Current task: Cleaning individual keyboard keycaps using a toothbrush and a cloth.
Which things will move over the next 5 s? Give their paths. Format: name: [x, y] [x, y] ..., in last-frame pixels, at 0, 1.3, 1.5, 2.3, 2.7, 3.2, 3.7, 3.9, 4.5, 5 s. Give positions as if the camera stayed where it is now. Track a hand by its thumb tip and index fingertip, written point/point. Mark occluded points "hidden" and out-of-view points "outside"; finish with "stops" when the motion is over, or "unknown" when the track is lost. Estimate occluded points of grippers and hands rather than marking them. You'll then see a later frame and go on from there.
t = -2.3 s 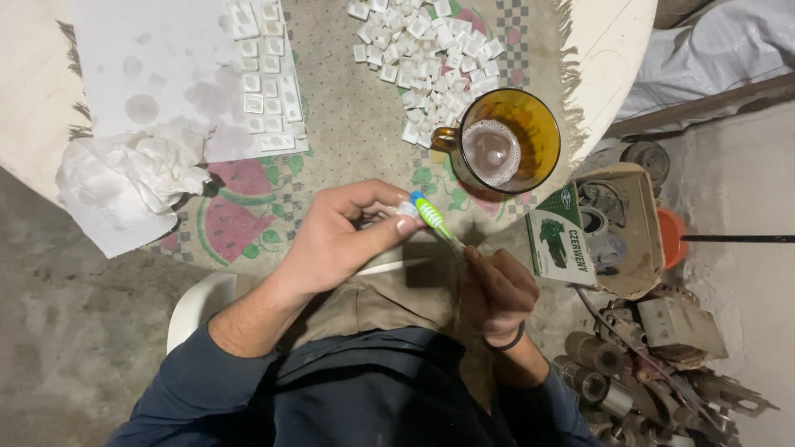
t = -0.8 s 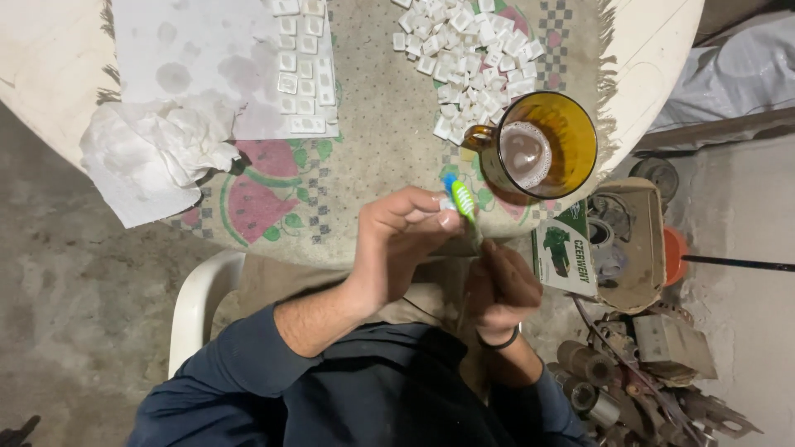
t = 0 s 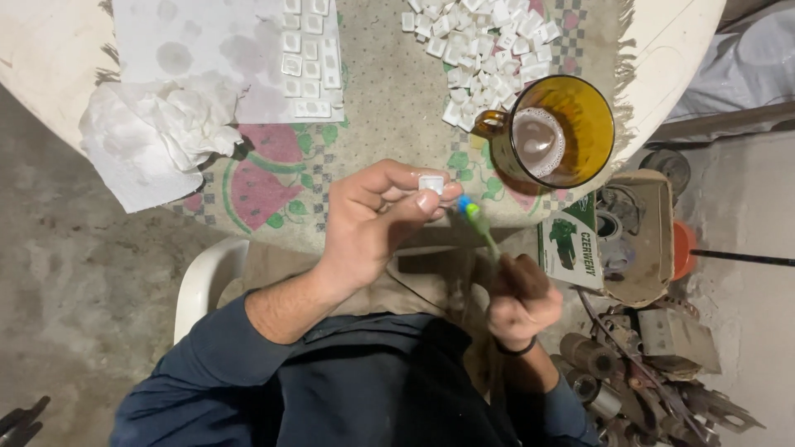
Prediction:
green and white toothbrush: [489, 242] [502, 250] [504, 250] [504, 254] [538, 262] [532, 257] [495, 242] [486, 257] [484, 253] [480, 242]
white keycap: [431, 185] hidden hidden hidden [464, 237] [468, 236] [467, 218] [463, 211] [458, 224] [444, 214]
left hand: [428, 196]/[439, 182] [452, 260]/[458, 242] [457, 258]/[463, 243] [461, 267]/[470, 249] [463, 256]/[466, 246] [471, 254]/[473, 245] [469, 236]/[474, 218] [464, 224]/[472, 208] [461, 239]/[462, 235] [445, 226]/[467, 220]
right hand: [506, 283]/[507, 256] [541, 256]/[543, 254] [538, 254]/[547, 257] [543, 258]/[547, 262] [584, 287]/[580, 276] [568, 270]/[574, 271] [503, 265]/[512, 250] [492, 276]/[502, 260] [492, 275]/[501, 260] [489, 268]/[495, 249]

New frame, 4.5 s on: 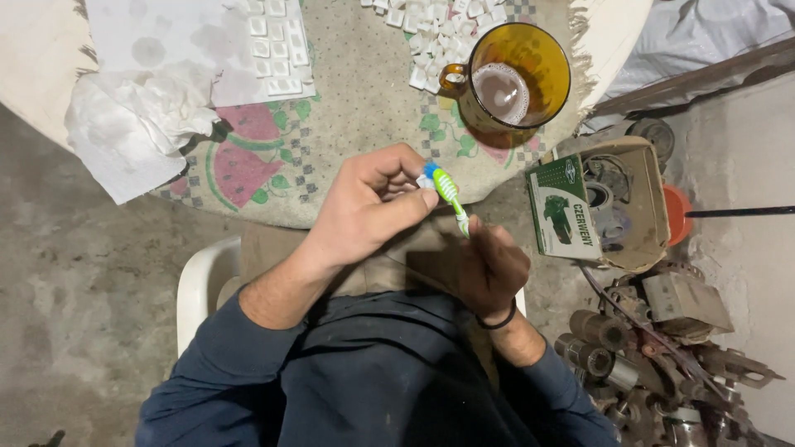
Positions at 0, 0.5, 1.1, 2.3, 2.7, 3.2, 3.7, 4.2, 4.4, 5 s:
green and white toothbrush: [461, 216] [456, 207] [454, 207] [432, 201] [428, 203] [426, 203] [433, 184] [436, 166] [434, 171] [422, 179]
white keycap: [425, 181] [413, 177] [310, 165] hidden hidden hidden hidden hidden hidden hidden
crumpled white paper towel: [139, 127] [139, 127] [139, 127] [139, 127] [139, 127] [139, 127] [122, 131] [139, 140] [212, 111] [230, 112]
left hand: [429, 195]/[431, 192] [415, 188]/[435, 181] [310, 175]/[324, 166] [236, 104]/[223, 90] [246, 117]/[243, 111] [244, 112]/[233, 104] [147, 159]/[130, 115] [130, 149]/[144, 147] [214, 132]/[216, 126] [235, 139]/[221, 128]
right hand: [473, 238]/[476, 217] [470, 233]/[470, 210] [469, 231]/[467, 211] [448, 219]/[448, 197] [446, 223]/[444, 200] [444, 221]/[443, 200] [455, 204]/[452, 186] [448, 186]/[459, 170] [446, 187]/[458, 172] [437, 190]/[444, 177]

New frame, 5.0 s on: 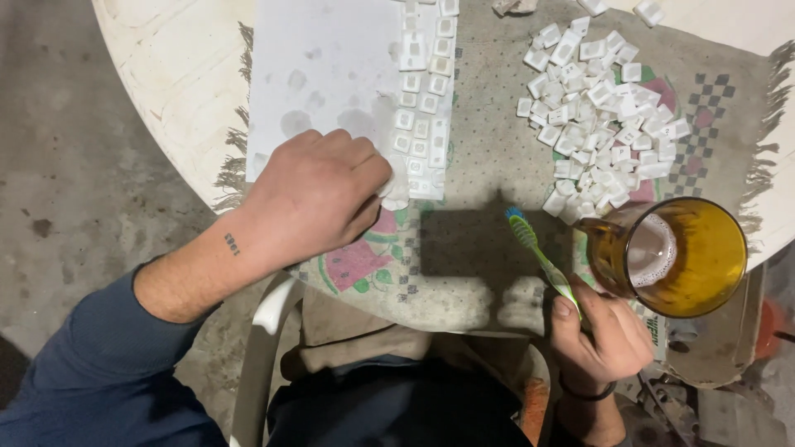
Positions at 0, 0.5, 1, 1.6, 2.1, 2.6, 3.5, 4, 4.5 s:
green and white toothbrush: [551, 269] [548, 245] [515, 281] [586, 328] [510, 395] [550, 305] [503, 325] [613, 320] [582, 328]
crumpled white paper towel: [394, 189] [325, 267] [390, 332] [444, 388] [436, 388] [451, 364] [431, 359] [314, 233] [377, 194]
left hand: [377, 194]/[368, 183] [334, 274]/[350, 249] [378, 315]/[417, 286] [395, 350]/[422, 315] [433, 346]/[446, 321] [431, 351]/[455, 333] [415, 359]/[440, 336] [308, 197]/[308, 173] [365, 185]/[359, 164]
right hand: [566, 290]/[578, 279] [568, 282]/[578, 268] [465, 331]/[465, 281] [479, 354]/[480, 340] [439, 363]/[452, 357] [475, 324]/[475, 321] [465, 335]/[463, 325] [565, 314]/[557, 302] [543, 317]/[543, 302]

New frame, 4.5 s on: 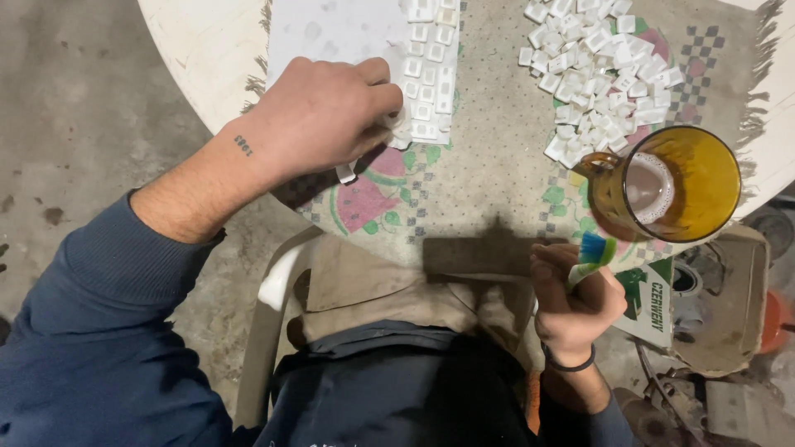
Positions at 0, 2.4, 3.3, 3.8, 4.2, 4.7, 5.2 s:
green and white toothbrush: [580, 269] hidden [615, 319] [768, 199] [704, 215] outside [618, 266]
white keycap: hidden hidden hidden [535, 155] [539, 218] [573, 233] [601, 221]
crumpled white paper towel: [395, 128] [250, 23] stops
left hand: [381, 133]/[377, 112] [312, 70]/outside [567, 50]/[567, 45] [531, 171]/[545, 149] [529, 232]/[550, 213] [570, 246]/[585, 227] [600, 235]/[603, 218]

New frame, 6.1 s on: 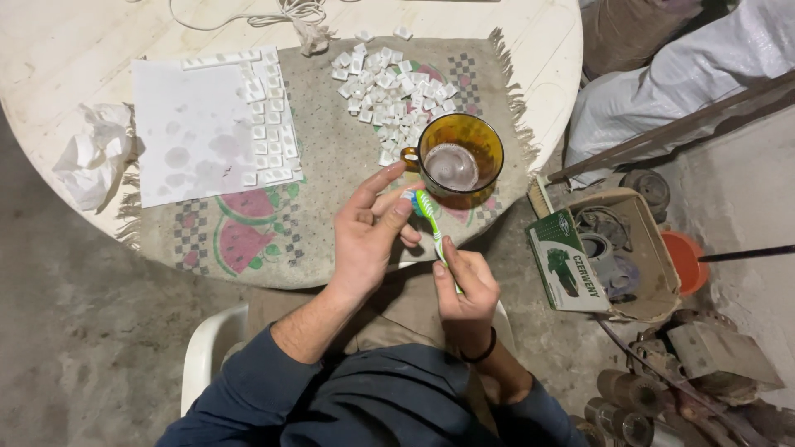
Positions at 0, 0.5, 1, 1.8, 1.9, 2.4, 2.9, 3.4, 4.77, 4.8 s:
green and white toothbrush: [439, 240] [433, 241] [433, 246] [436, 250] [424, 254] [417, 256] [420, 261] [435, 254] [404, 251] [406, 249]
white keycap: [410, 197] [410, 194] [409, 193] [392, 216] hidden hidden hidden [367, 235] hidden hidden
left hand: [406, 204]/[398, 166] [408, 197]/[390, 151] [406, 199]/[396, 167] [393, 226]/[385, 166] [387, 236]/[383, 167] [380, 257]/[386, 177] [387, 265]/[395, 188] [369, 246]/[375, 192] [360, 215]/[377, 201] [363, 218]/[380, 204]
right hand: [439, 262]/[446, 237] [437, 268]/[443, 241] [436, 271]/[441, 244] [443, 269]/[445, 247] [438, 271]/[438, 250] [437, 270]/[433, 255] [439, 270]/[435, 256] [446, 267]/[441, 252] [415, 271]/[416, 254] [416, 269]/[417, 252]

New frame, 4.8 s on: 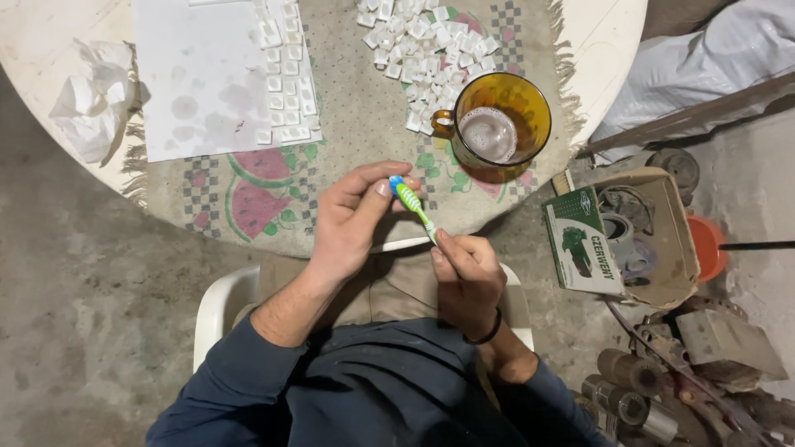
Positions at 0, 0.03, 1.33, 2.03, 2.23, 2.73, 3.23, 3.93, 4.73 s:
green and white toothbrush: [427, 225] [430, 223] [432, 230] [431, 234] [430, 234] [437, 230] [464, 229] [439, 226] [436, 229]
white keycap: hidden hidden [389, 196] [391, 193] [393, 193] [402, 210] [397, 202] [392, 198] [391, 199]
left hand: [384, 183]/[403, 169] [388, 187]/[406, 172] [387, 193]/[403, 184] [384, 194]/[400, 183] [385, 195]/[400, 183] [392, 206]/[407, 194] [382, 201]/[398, 185] [383, 195]/[395, 184] [388, 203]/[379, 185]
right hand: [438, 247]/[441, 230] [438, 245]/[442, 228] [438, 248]/[444, 237] [439, 253]/[444, 239] [439, 252]/[445, 238] [443, 250]/[448, 238] [466, 249]/[473, 234] [446, 246]/[452, 232] [444, 247]/[449, 235]

